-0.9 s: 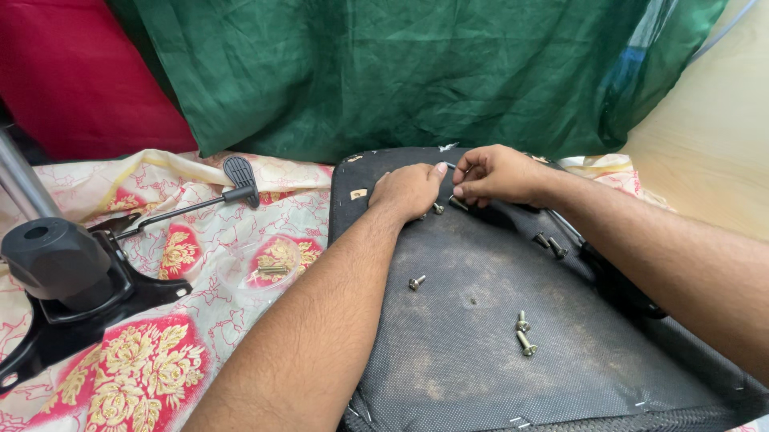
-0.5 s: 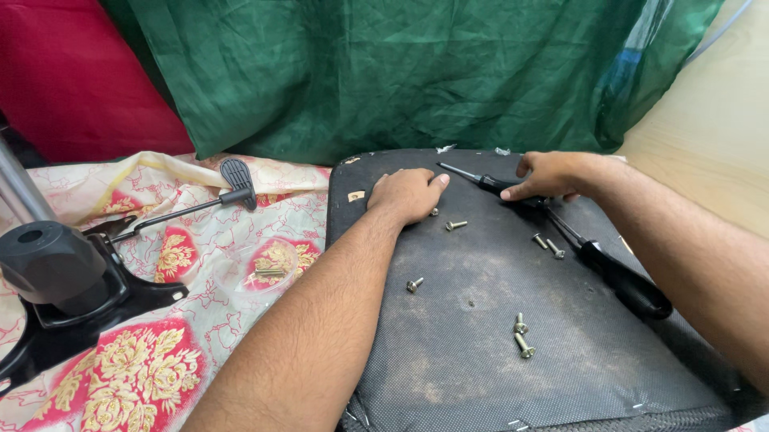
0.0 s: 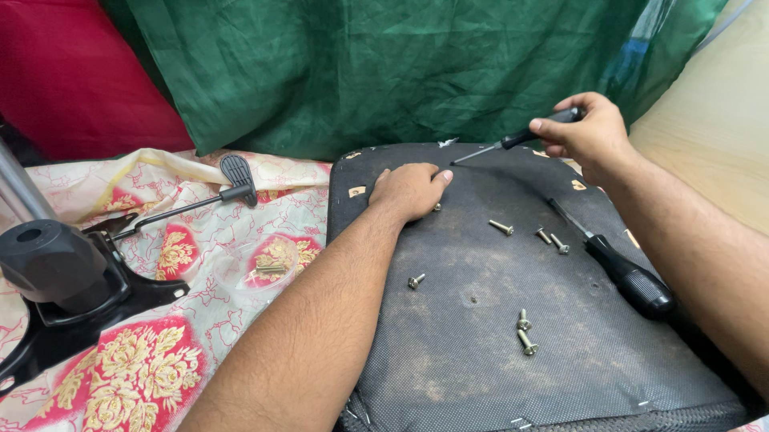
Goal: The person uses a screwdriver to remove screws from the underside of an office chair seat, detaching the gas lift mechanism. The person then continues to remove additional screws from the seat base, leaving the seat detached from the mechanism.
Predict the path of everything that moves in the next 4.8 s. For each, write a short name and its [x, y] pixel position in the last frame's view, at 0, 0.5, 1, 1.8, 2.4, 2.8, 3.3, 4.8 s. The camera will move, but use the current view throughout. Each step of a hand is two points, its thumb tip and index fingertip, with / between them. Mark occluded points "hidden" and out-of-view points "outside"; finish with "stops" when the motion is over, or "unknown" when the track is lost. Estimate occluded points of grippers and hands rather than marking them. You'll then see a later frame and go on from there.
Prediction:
small black-handled screwdriver: [519, 137] [568, 99] [576, 88] [572, 94] stops
right hand: [536, 127]/[557, 111] [577, 78]/[601, 38] [577, 71]/[595, 31] [573, 69]/[593, 34] [574, 68]/[594, 34] [578, 56]/[598, 41] [591, 57]/[600, 39] [596, 52]/[604, 35]

